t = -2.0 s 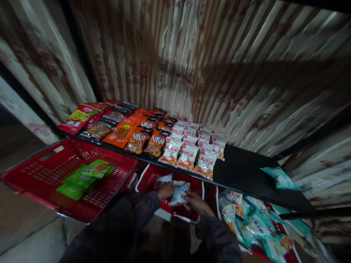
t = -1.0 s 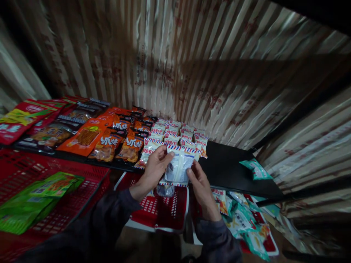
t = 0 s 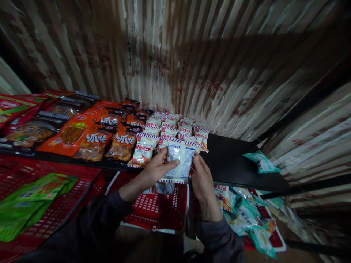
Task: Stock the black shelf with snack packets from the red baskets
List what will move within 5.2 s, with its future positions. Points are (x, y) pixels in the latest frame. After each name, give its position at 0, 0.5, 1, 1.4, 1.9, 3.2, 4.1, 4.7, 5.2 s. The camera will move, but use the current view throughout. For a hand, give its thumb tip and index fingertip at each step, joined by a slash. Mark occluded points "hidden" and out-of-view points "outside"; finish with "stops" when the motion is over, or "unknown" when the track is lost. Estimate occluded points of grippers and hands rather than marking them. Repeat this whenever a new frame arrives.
white shrimp snack packet with striped edges: (179, 161) (185, 166) (189, 165) (185, 160) (173, 149) (187, 148) (171, 154) (160, 157) (168, 178)
left hand: (183, 161)/(179, 152) (187, 168)/(185, 161) (188, 168)/(186, 165) (182, 160)/(181, 160) (173, 150)/(173, 147) (180, 157)/(182, 146) (162, 136)/(163, 141) (150, 132)/(151, 140) (174, 152)/(170, 159)
right hand: (195, 156)/(190, 150) (198, 156)/(198, 156) (202, 155)/(202, 157) (200, 154)/(199, 153) (188, 162)/(184, 159) (181, 166)/(195, 149) (184, 162)/(183, 159) (172, 168)/(173, 164) (186, 160)/(182, 161)

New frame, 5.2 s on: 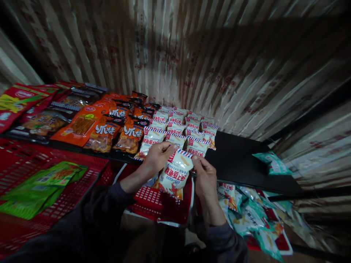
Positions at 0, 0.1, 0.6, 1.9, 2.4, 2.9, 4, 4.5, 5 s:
white shrimp snack packet with striped edges: (175, 173) (181, 169) (199, 162) (188, 143) (189, 141) (189, 145) (177, 160) (187, 171) (183, 176)
left hand: (182, 146)/(177, 154) (185, 149)/(182, 154) (194, 173)/(194, 168) (188, 150)/(185, 147) (186, 150)/(176, 138) (182, 147)/(180, 140) (172, 141)/(184, 143) (189, 159)/(191, 159) (185, 151)/(184, 161)
right hand: (194, 156)/(190, 156) (200, 155)/(196, 156) (219, 152)/(216, 153) (195, 157)/(198, 153) (197, 158)/(200, 152) (193, 163)/(195, 152) (197, 162)/(195, 155) (204, 157)/(203, 159) (202, 156)/(199, 159)

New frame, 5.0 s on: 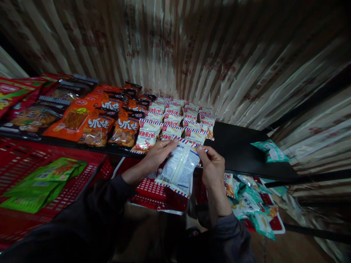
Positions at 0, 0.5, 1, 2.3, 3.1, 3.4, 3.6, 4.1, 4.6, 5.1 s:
white shrimp snack packet with striped edges: (179, 167) (200, 153) (193, 137) (194, 131) (231, 136) (220, 131) (214, 132) stops
left hand: (181, 141)/(180, 152) (190, 162)/(190, 161) (185, 150)/(185, 145) (186, 158)/(194, 142) (225, 159)/(222, 144) (218, 150)/(212, 138) (216, 151)/(209, 138) (213, 148)/(206, 138) stops
right hand: (198, 146)/(196, 149) (221, 142)/(219, 147) (214, 142)/(217, 137) (200, 146)/(195, 140) (237, 144)/(235, 142) (224, 138)/(221, 137) (220, 138)/(216, 138) (216, 138)/(217, 135) stops

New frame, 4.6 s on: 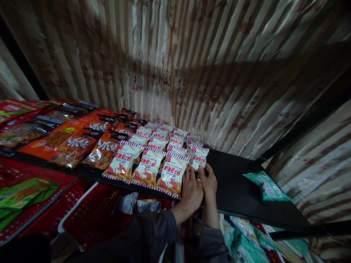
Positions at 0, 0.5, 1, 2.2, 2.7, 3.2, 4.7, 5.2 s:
white shrimp snack packet with striped edges: (199, 159) (198, 159) (198, 159) (196, 159) (197, 159) (198, 160) (185, 164) (185, 164)
right hand: (201, 167)/(205, 164) (201, 168)/(204, 162) (201, 168)/(204, 161) (200, 167)/(203, 160) (202, 167)/(206, 162) (205, 169)/(206, 164) (153, 206)/(152, 204) (155, 207)/(156, 206)

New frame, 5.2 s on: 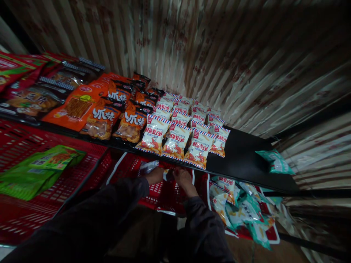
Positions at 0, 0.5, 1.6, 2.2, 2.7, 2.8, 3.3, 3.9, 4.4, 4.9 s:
white shrimp snack packet with striped edges: (166, 175) (164, 183) (168, 174) (178, 162) (190, 167) (191, 165) (192, 146) (178, 152) (189, 156) (194, 154)
right hand: (174, 172)/(174, 171) (175, 171)/(175, 169) (185, 176)/(176, 165) (199, 154)/(193, 150) (214, 157)/(210, 146) (219, 156)/(224, 136) (198, 155)/(197, 143) (184, 164)/(184, 146) (206, 151)/(201, 157) (216, 149)/(210, 155)

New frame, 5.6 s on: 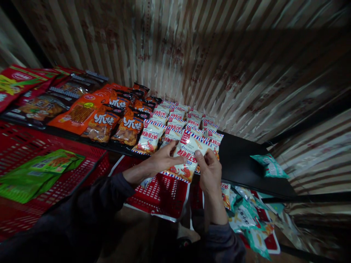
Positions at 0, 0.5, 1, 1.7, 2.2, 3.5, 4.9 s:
white shrimp snack packet with striped edges: (188, 156) (187, 155) (183, 152) (168, 139) (168, 141) (163, 148) (176, 138)
left hand: (191, 160)/(188, 148) (191, 154)/(188, 149) (183, 141)/(179, 144) (156, 118)/(155, 125) (155, 120)/(154, 125) (158, 125)/(153, 126) (165, 119)/(165, 127)
right hand: (197, 152)/(196, 148) (194, 152)/(195, 144) (187, 154)/(186, 145) (173, 159)/(176, 157) (169, 161)/(172, 158) (183, 156)/(183, 157) (191, 163)/(187, 150)

